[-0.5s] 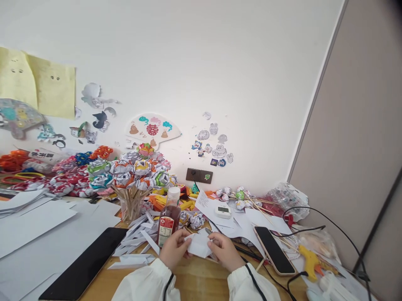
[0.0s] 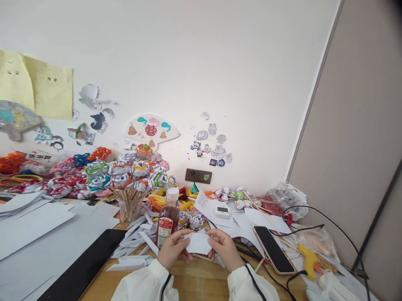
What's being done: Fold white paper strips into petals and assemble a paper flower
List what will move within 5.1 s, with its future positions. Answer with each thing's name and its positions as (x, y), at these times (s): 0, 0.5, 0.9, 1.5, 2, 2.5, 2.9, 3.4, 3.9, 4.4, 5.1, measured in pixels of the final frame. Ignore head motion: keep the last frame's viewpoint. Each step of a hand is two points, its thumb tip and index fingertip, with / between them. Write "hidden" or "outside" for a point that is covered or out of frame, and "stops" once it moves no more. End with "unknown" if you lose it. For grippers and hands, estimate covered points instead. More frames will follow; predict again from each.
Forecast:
white paper piece folded into a petal strip: (199, 243) (198, 244) (197, 246) (198, 247) (197, 250) (198, 252) (197, 252) (197, 256) (198, 256) (199, 255) (196, 259)
left hand: (193, 238)/(193, 233) (192, 236)/(188, 240) (193, 237)/(192, 237) (192, 234)/(192, 241) (195, 241)/(192, 243) (197, 244)/(194, 246) (197, 246)/(194, 249) (199, 249)/(194, 255) (199, 249)/(196, 255) (197, 246)/(193, 253) (195, 254)/(193, 258)
right hand: (207, 238)/(205, 236) (208, 237)/(204, 236) (206, 238)/(203, 237) (206, 239)/(203, 238) (206, 239)/(202, 243) (202, 244)/(201, 247) (202, 246)/(200, 247) (200, 250)/(198, 250) (203, 249)/(201, 250) (204, 249)/(201, 248) (200, 252)/(198, 254)

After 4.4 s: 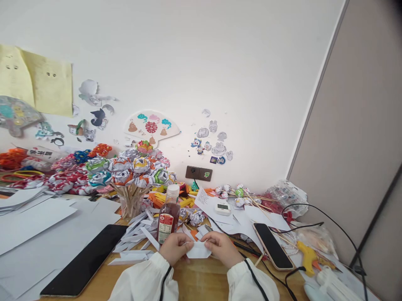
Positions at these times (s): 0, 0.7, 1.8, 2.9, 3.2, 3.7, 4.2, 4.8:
white paper piece folded into a petal strip: (199, 250) (196, 254) (198, 251) (197, 254) (197, 247) (198, 242) (200, 237) (199, 242)
left hand: (197, 242)/(193, 249) (195, 250)/(193, 254) (197, 241)/(190, 252) (194, 235)/(190, 238) (192, 233)/(186, 234) (194, 239)/(194, 235) (192, 235)/(193, 232) (195, 235)/(191, 240)
right hand: (204, 244)/(201, 244) (200, 248)/(198, 249) (205, 241)/(205, 247) (201, 248)/(199, 245) (203, 257)/(202, 252) (206, 242)/(206, 238) (210, 235)/(206, 232) (207, 237)/(204, 237)

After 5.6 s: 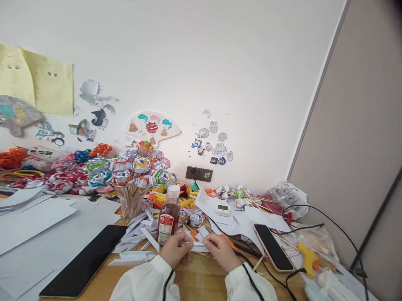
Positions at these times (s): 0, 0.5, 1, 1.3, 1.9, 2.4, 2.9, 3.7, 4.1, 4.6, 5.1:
left hand: (197, 241)/(191, 245) (198, 244)/(193, 247) (199, 246)/(195, 252) (200, 248)/(195, 253) (198, 248)/(193, 252) (198, 246)/(195, 246) (195, 245)/(194, 245) (196, 245)/(190, 245) (195, 244)/(192, 243) (195, 245)/(192, 248) (195, 246)/(188, 251)
right hand: (203, 241)/(202, 247) (203, 244)/(204, 248) (200, 248)/(199, 251) (199, 250)/(200, 256) (204, 250)/(201, 250) (201, 249)/(200, 246) (202, 248)/(200, 248) (204, 243)/(202, 242) (208, 240)/(206, 237) (210, 237)/(209, 232) (212, 235)/(211, 232)

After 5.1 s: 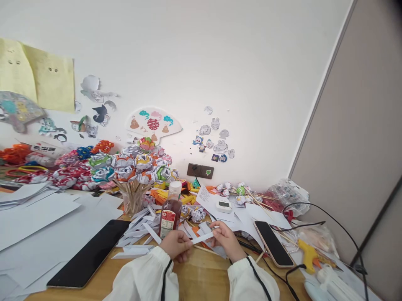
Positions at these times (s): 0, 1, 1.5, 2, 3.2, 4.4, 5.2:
white paper piece folded into a petal strip: (202, 238) (202, 242) (203, 240) (201, 237) (188, 224) (187, 222) (194, 223)
folded white paper petal strip: hidden hidden hidden hidden (192, 236) (195, 236) (197, 245)
left hand: (197, 241)/(189, 246) (200, 246)/(191, 250) (198, 240)/(189, 247) (195, 235)/(190, 243) (189, 229)/(190, 232) (193, 232)/(187, 236) (201, 241)/(191, 239)
right hand: (213, 230)/(212, 228) (212, 231)/(210, 230) (213, 231)/(212, 231) (213, 228)/(213, 230) (198, 255)/(189, 241) (205, 244)/(197, 240) (200, 235)/(201, 236)

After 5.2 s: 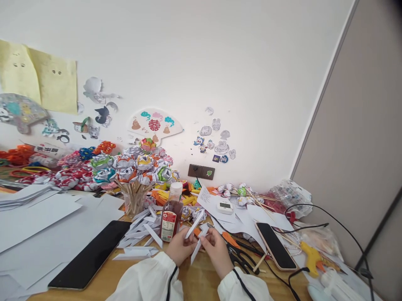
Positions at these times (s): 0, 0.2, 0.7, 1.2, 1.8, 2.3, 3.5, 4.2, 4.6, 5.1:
white paper piece folded into a petal strip: (195, 224) (199, 228) (202, 235) (199, 235) (192, 245) (191, 249) (192, 252) (193, 252) (193, 253) (191, 255)
folded white paper petal strip: (198, 247) (201, 247) (208, 238) (208, 239) (206, 239) (208, 243) (205, 241) (206, 242) (206, 243) (208, 249)
left hand: (202, 243)/(192, 241) (204, 243)/(196, 244) (203, 241)/(202, 247) (202, 238)/(198, 249) (201, 235)/(198, 243) (202, 236)/(198, 243) (203, 241)/(198, 249) stops
right hand: (201, 237)/(202, 237) (204, 234)/(203, 236) (208, 231)/(203, 233) (209, 231)/(206, 234) (204, 236)/(201, 234) (205, 234)/(202, 235) (203, 239)/(201, 240) stops

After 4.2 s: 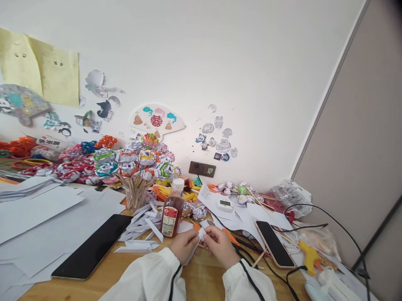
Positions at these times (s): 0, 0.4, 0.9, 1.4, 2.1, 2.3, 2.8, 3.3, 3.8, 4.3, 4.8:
white paper piece folded into a petal strip: (193, 247) (193, 249) (192, 250) (193, 248) (190, 248) (192, 250) (192, 248) (199, 253) (203, 253) (195, 251) (196, 244)
folded white paper petal strip: (206, 238) (206, 239) (208, 245) (205, 238) (203, 235) (204, 235) (206, 232) (209, 237) (206, 238) (202, 235) (204, 228)
left hand: (201, 236)/(199, 245) (201, 236)/(199, 246) (202, 234)/(198, 244) (200, 237)/(198, 248) (196, 227)/(196, 231) (196, 226)/(195, 230) (193, 223)/(191, 228) (202, 232)/(199, 237) (203, 229)/(200, 237) (199, 226)/(202, 239) (200, 228)/(204, 237)
right hand: (204, 234)/(202, 238) (203, 235)/(201, 238) (204, 235)/(201, 239) (203, 236)/(201, 240) (204, 235)/(203, 239) (208, 233)/(208, 240) (213, 230)/(211, 235) (208, 233)/(206, 236) (206, 232)/(203, 237) (206, 232)/(203, 237) (209, 227)/(204, 228)

